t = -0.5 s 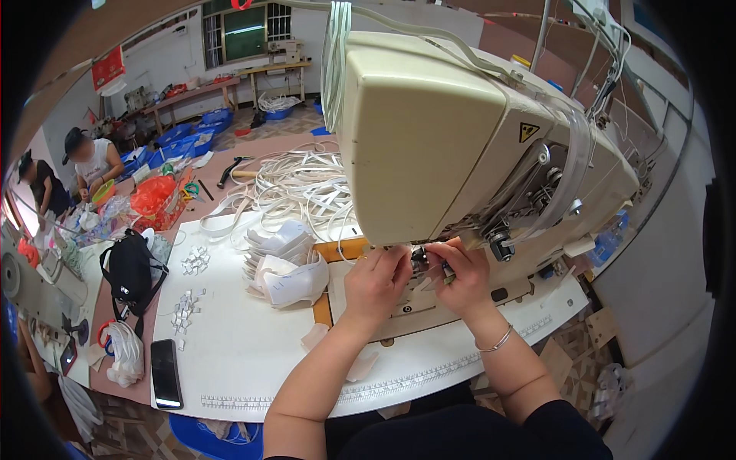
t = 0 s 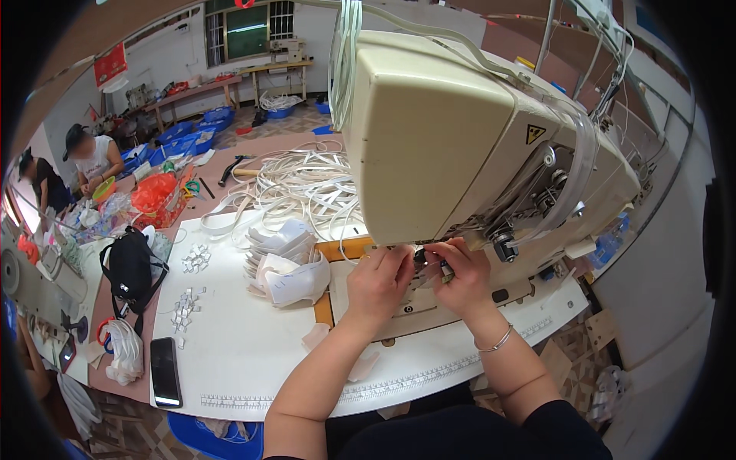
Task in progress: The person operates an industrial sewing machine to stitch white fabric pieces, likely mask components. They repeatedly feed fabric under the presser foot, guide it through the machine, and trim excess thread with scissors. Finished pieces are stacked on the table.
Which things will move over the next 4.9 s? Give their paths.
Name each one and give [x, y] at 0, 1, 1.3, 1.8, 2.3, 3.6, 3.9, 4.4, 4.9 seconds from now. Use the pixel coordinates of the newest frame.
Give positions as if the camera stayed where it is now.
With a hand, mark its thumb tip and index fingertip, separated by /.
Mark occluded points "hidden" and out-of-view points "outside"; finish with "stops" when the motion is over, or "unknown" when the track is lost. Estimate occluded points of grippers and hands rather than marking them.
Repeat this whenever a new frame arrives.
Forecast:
small scissors with green and blue handles: [445, 269] [444, 265] [452, 266] [446, 261] [446, 257] [444, 254] [444, 256] [442, 254] [478, 289]
left hand: [408, 260]/[406, 251] [409, 262]/[407, 249] [410, 262]/[409, 251] [408, 263]/[410, 253] [407, 260]/[407, 253] [406, 260]/[405, 254] [406, 260]/[406, 253] [408, 262]/[407, 254] [395, 258]/[393, 243]
right hand: [433, 255]/[431, 248] [432, 256]/[433, 248] [436, 255]/[438, 249] [431, 264]/[432, 249] [430, 262]/[435, 245] [429, 257]/[433, 248] [430, 256]/[431, 248] [428, 257]/[431, 248] [460, 280]/[463, 277]

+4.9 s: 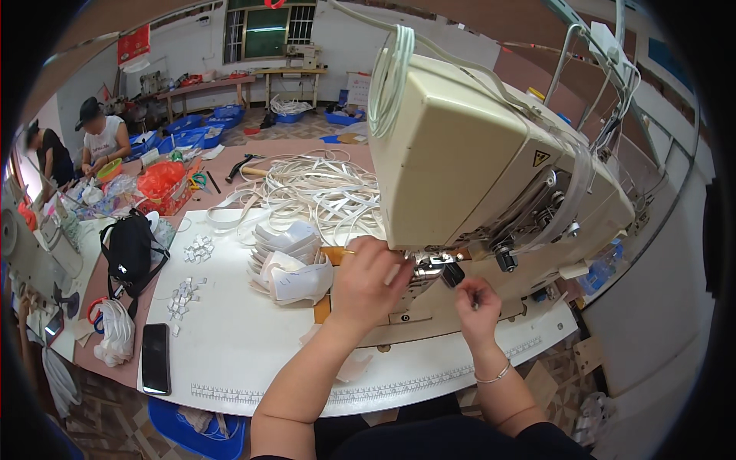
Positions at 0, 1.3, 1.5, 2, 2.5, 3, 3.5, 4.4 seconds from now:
small scissors with green and blue handles: [474, 301] [439, 305] [432, 310] [427, 311] [425, 311] [421, 311] [420, 313] [419, 318]
white fabric piece: [354, 367] [390, 313] [386, 302] [377, 291] [379, 290] [377, 286] [366, 284] [392, 283]
left hand: [400, 264]/[400, 249] [401, 299]/[393, 300] [386, 277]/[370, 285] [351, 246]/[356, 251] [354, 247]/[358, 258] [355, 243]/[359, 253] [366, 216]/[367, 213] [388, 297]/[405, 290]
right hand: [458, 291]/[460, 289] [417, 310]/[412, 317] [418, 301]/[416, 307] [418, 291]/[412, 300] [416, 292]/[413, 300] [414, 288]/[410, 297] [421, 268]/[422, 259] [424, 301]/[420, 289]

